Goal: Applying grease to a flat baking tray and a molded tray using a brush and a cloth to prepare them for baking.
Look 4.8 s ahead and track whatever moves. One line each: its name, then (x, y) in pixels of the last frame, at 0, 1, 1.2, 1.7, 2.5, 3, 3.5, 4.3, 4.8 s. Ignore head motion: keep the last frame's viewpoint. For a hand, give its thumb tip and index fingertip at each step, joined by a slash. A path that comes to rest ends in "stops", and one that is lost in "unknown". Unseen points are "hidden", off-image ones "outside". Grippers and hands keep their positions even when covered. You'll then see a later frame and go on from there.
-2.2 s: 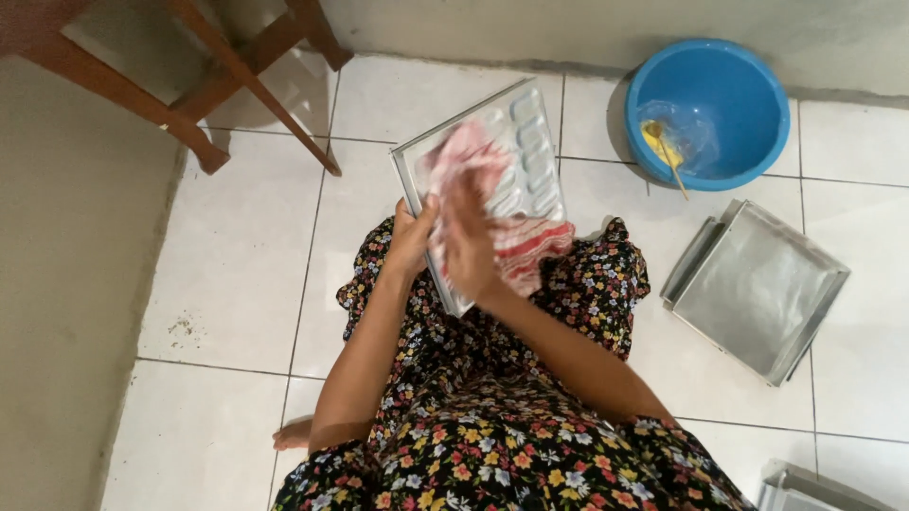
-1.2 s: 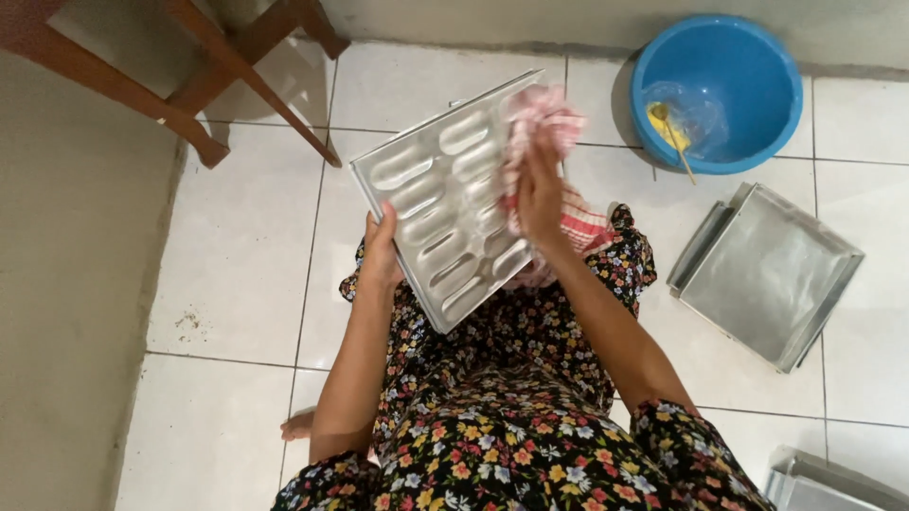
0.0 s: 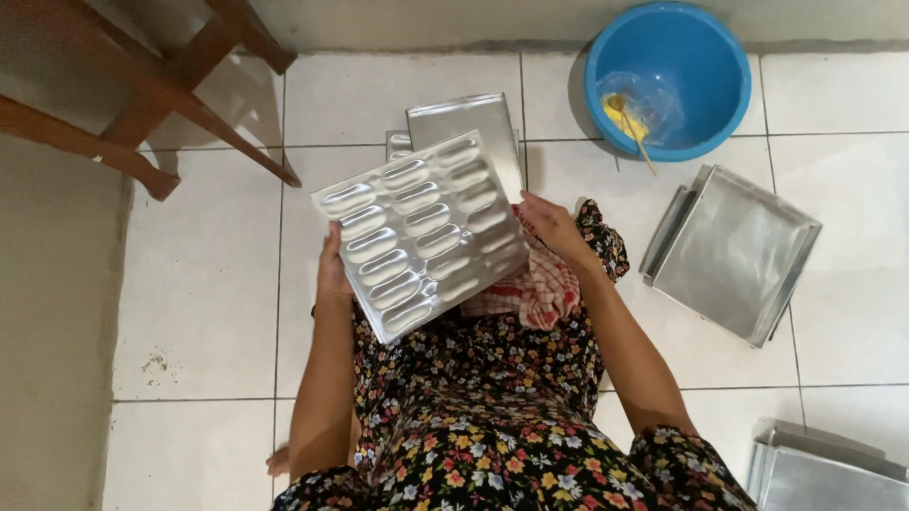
molded metal baking tray: (423, 234) (473, 196) (472, 201) (476, 196) (485, 191) (484, 191) (486, 188) (482, 188) (481, 195)
wooden-handled grease brush: (633, 132) (633, 132) (654, 125) (623, 106) (406, 175) (409, 167) (403, 167) (460, 143) (482, 132)
left hand: (327, 227)/(347, 219) (417, 218)/(390, 198) (418, 218)/(392, 197) (419, 212)/(390, 191) (436, 213)/(404, 182) (434, 211)/(404, 181) (438, 211)/(407, 182) (432, 211)/(401, 180) (428, 218)/(398, 184)
right hand: (522, 209)/(518, 189) (647, 180)/(674, 172) (652, 155)/(689, 138) (649, 130)/(649, 125) (444, 219)/(431, 200) (443, 192)/(429, 179) (442, 193)/(430, 187) (510, 142)/(514, 141) (528, 131)/(532, 128)

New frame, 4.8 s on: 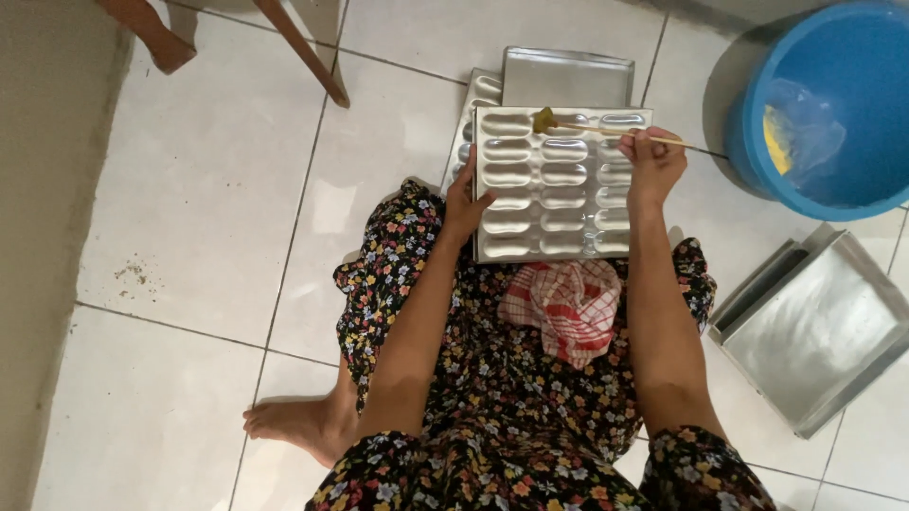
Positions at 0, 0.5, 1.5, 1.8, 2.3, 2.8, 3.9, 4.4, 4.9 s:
molded metal baking tray: (561, 185) (560, 188) (558, 193) (555, 193) (556, 190) (561, 190) (548, 192) (550, 190) (542, 197)
wooden-handled grease brush: (609, 132) (633, 133) (612, 134) (673, 136) (656, 131) (668, 132) (578, 146) (627, 145) (660, 152)
left hand: (492, 191)/(472, 144) (488, 191)/(467, 148) (487, 196)/(467, 150) (485, 204)/(469, 154) (484, 203)/(469, 150) (488, 199)/(473, 149) (477, 116)/(476, 98) (481, 114)/(464, 117) (481, 127)/(471, 126)
right hand: (644, 131)/(651, 128) (666, 131)/(681, 126) (647, 130)/(662, 127) (701, 137)/(723, 132) (683, 128)/(703, 125) (695, 130)/(716, 128) (615, 138)/(631, 132) (665, 142)/(680, 134) (692, 149)/(708, 142)

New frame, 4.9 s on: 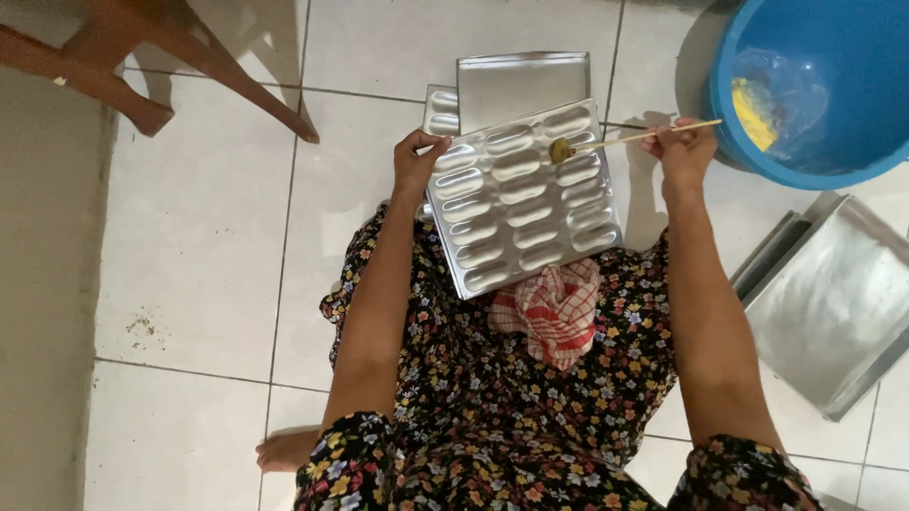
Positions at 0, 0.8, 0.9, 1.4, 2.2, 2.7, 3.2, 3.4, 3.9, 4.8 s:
molded metal baking tray: (523, 199) (523, 209) (522, 209) (519, 209) (523, 165) (523, 168) (528, 163) (526, 164) (526, 169) (518, 170)
wooden-handled grease brush: (635, 136) (569, 151) (626, 132) (636, 122) (577, 96) (589, 122) (565, 142) (559, 119) (542, 132) (548, 137)
left hand: (451, 138)/(442, 138) (488, 140)/(485, 139) (487, 143)/(488, 141) (480, 156)/(469, 159) (468, 150)/(451, 107) (461, 158)/(443, 126) (462, 158)/(443, 127) (462, 162)/(444, 129) (463, 165)/(440, 131) (456, 165)/(436, 135)
right hand: (666, 129)/(681, 120) (602, 133)/(613, 120) (655, 122)/(666, 112) (669, 113)/(683, 99) (615, 89)/(631, 85) (623, 118)/(637, 118) (585, 138)/(598, 152) (573, 118)/(584, 133) (552, 135)/(559, 150) (559, 150)/(561, 161)

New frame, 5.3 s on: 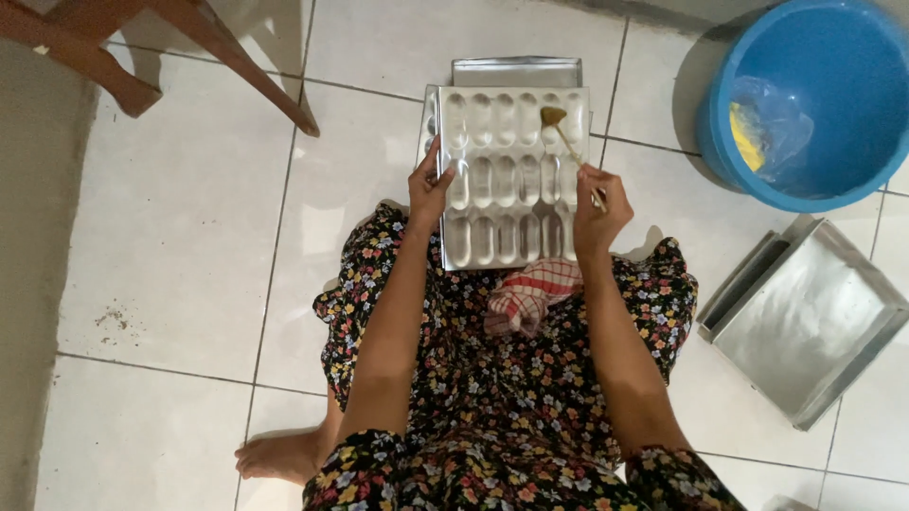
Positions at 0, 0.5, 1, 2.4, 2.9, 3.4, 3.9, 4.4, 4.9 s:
molded metal baking tray: (514, 179) (514, 176) (511, 177) (510, 169) (516, 169) (518, 165) (517, 163) (520, 166) (497, 127)
red and white checked cloth: (530, 295) (530, 295) (530, 295) (530, 295) (530, 295) (530, 295) (530, 295) (530, 295) (527, 277)
wooden-handled grease brush: (574, 155) (577, 151) (596, 153) (603, 245) (595, 251) (589, 247) (580, 244) (555, 237) (510, 210)
left hand: (452, 166)/(434, 133) (452, 164)/(433, 131) (452, 164)/(432, 132) (446, 156)/(427, 126) (451, 156)/(431, 125) (453, 151)/(433, 120) (451, 153)/(430, 123) (451, 153)/(437, 127) (410, 143)/(395, 124)
right hand: (584, 166)/(584, 180) (585, 159)/(587, 171) (608, 164)/(607, 173) (612, 257)/(611, 267) (606, 259)/(603, 275) (597, 255)/(600, 267) (590, 252)/(590, 267) (563, 256)/(560, 257) (493, 297)/(534, 248)

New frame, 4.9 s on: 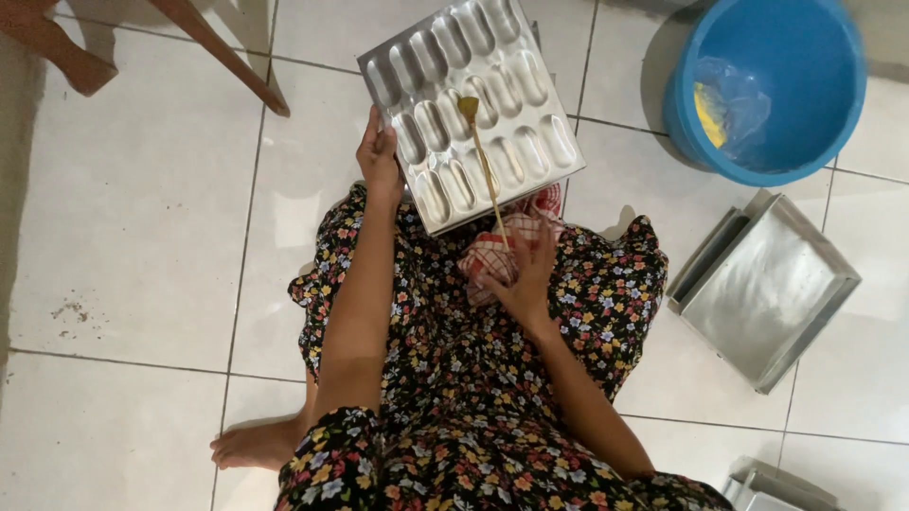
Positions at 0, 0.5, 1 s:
molded metal baking tray: (472, 111) (493, 123) (501, 144)
red and white checked cloth: (504, 250) (461, 301) (461, 301)
left hand: (387, 127)/(370, 109) (410, 117)/(391, 89) (423, 130)/(404, 100)
right hand: (472, 273)/(510, 224) (561, 259)/(538, 244) (493, 217)/(484, 198)

